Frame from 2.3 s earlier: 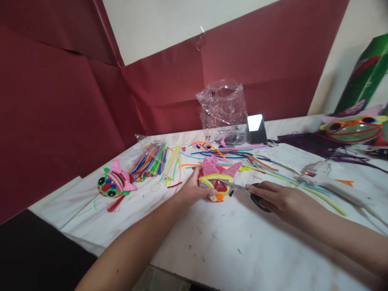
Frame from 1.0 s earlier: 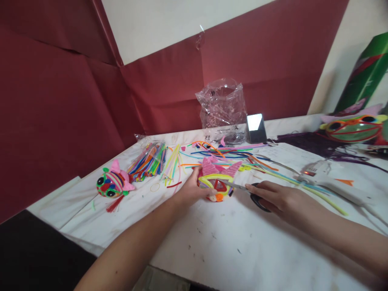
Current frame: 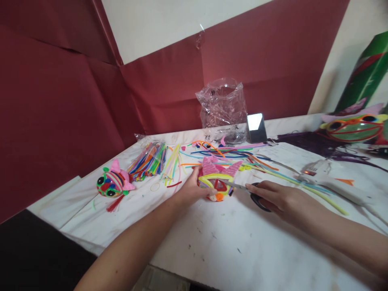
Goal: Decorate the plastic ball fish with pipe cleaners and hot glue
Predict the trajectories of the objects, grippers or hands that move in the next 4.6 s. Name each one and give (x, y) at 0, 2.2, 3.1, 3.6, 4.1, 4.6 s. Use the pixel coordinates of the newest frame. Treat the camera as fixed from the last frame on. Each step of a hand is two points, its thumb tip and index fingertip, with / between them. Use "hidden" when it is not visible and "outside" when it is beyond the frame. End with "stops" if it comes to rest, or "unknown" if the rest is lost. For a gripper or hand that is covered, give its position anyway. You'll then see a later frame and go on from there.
ball fish with pink fins and yellow trim: (217, 179) (207, 173) (212, 175) (214, 176) stops
black-handled scissors: (250, 191) hidden hidden (258, 194) stops
left hand: (219, 192)/(207, 164) (204, 181)/(199, 162) (212, 186)/(205, 168) (215, 187)/(207, 168) (217, 186)/(207, 166) (217, 189)/(207, 166)

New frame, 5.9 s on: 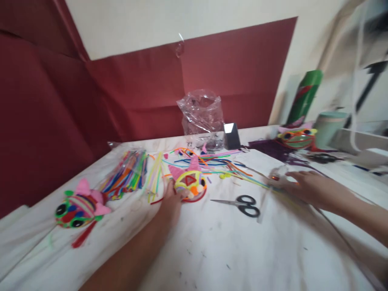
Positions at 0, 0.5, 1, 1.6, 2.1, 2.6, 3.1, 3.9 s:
white hot glue gun: hidden (290, 176) (244, 208) (233, 208) (233, 208) (233, 208) (234, 208) (250, 201)
left hand: (189, 190)/(180, 178) (187, 190)/(180, 178) (189, 192)/(176, 177) (195, 195)/(177, 177) stops

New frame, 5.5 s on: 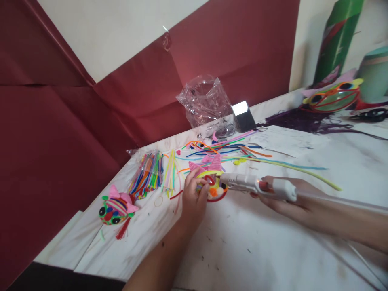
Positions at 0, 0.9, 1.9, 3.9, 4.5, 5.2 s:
white hot glue gun: (258, 185) (254, 195) (254, 196) (286, 148) (320, 162) (339, 175)
right hand: (260, 193)/(260, 202) (256, 203)/(265, 216) (259, 204)/(269, 215) (282, 161)/(281, 160) (299, 163)/(297, 158) (219, 193)/(219, 176)

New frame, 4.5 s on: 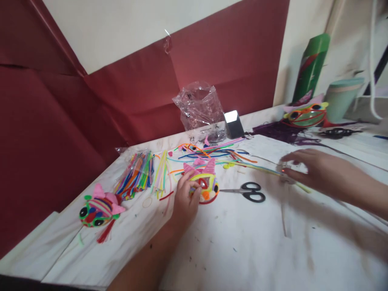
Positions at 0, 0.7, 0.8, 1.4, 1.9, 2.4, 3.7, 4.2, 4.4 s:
white hot glue gun: (296, 167) (310, 179) stops
left hand: (197, 188)/(199, 188) (198, 188)/(198, 191) (199, 188)/(198, 192) (200, 190)/(200, 192) (202, 189)/(200, 194) (202, 190)/(201, 194) (200, 190)/(198, 193) (202, 194)/(202, 188) (195, 189)/(188, 178)
right hand: (279, 168)/(278, 164) (210, 194)/(210, 178) (210, 192)/(210, 179) (213, 188)/(213, 181) (215, 187)/(214, 181) (212, 186)/(214, 181) (212, 190)/(211, 180) stops

